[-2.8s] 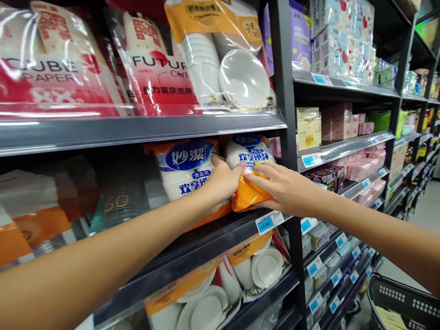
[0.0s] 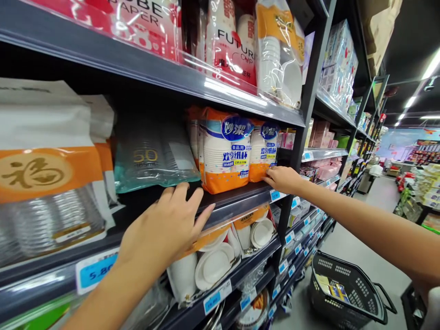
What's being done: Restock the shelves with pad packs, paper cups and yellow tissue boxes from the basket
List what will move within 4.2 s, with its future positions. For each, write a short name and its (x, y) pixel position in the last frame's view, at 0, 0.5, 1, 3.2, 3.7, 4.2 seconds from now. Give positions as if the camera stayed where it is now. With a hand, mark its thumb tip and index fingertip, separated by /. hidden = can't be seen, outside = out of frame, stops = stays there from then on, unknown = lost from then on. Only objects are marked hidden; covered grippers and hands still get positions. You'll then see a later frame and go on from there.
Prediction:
yellow tissue box: (323, 283) (323, 283) (323, 283) (337, 269) (346, 238) (336, 244)
right hand: (263, 178)/(268, 178) (307, 257)/(308, 253) (373, 313)/(372, 318) unknown

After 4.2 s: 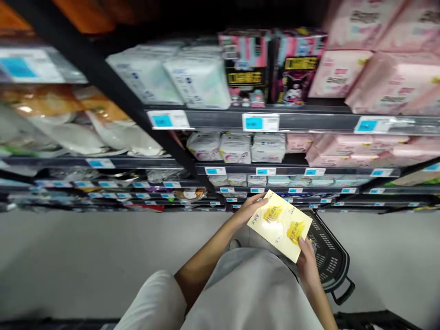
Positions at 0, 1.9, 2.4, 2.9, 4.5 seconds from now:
yellow tissue box: (280, 225) (174, 163) hidden hidden outside
right hand: (299, 237)/(294, 227) (226, 214)/(254, 159) unknown

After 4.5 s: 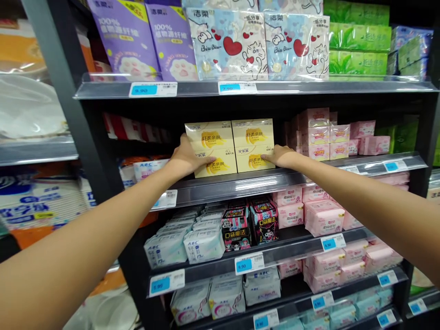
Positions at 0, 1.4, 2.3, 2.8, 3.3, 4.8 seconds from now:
right hand: (260, 157)/(273, 152) (249, 184)/(251, 173) outside unknown

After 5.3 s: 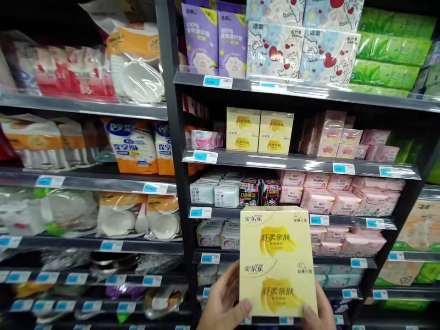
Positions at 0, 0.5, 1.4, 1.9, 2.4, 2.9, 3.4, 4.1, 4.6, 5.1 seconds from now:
yellow tissue box: (277, 262) (221, 182) (238, 118) (242, 127) (242, 126) (239, 126) (238, 126) stops
left hand: (245, 297)/(245, 261) (190, 203)/(203, 183) (227, 130)/(231, 132) (233, 141)/(228, 134) (232, 141)/(225, 128) (231, 141)/(223, 125) (231, 142)/(222, 125) (228, 141)/(220, 119) (241, 247)/(251, 249) outside
right hand: (296, 295)/(291, 263) (225, 207)/(252, 173) (243, 129)/(254, 118) (247, 140)/(260, 136) (245, 141)/(259, 138) (244, 140)/(260, 140) (243, 141)/(260, 141) (244, 141)/(263, 130) (261, 189)/(261, 182) outside

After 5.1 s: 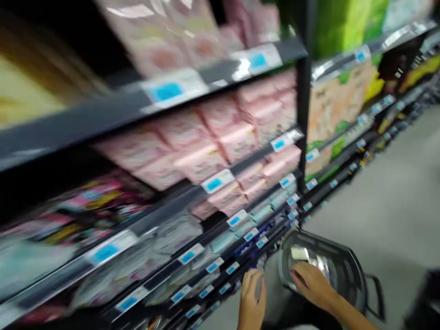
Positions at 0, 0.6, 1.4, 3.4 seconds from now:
left hand: (259, 281)/(264, 276) (290, 329)/(284, 323) outside unknown
right hand: (293, 275)/(289, 278) (316, 294)/(318, 294) (301, 258)/(297, 253) unknown

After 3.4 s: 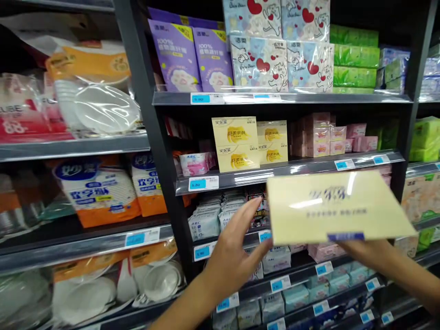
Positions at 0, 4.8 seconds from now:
yellow tissue box: (337, 207) (250, 146)
left hand: (269, 238)/(264, 203) (227, 133)/(219, 138)
right hand: (321, 228)/(310, 219) (268, 124)/(263, 136)

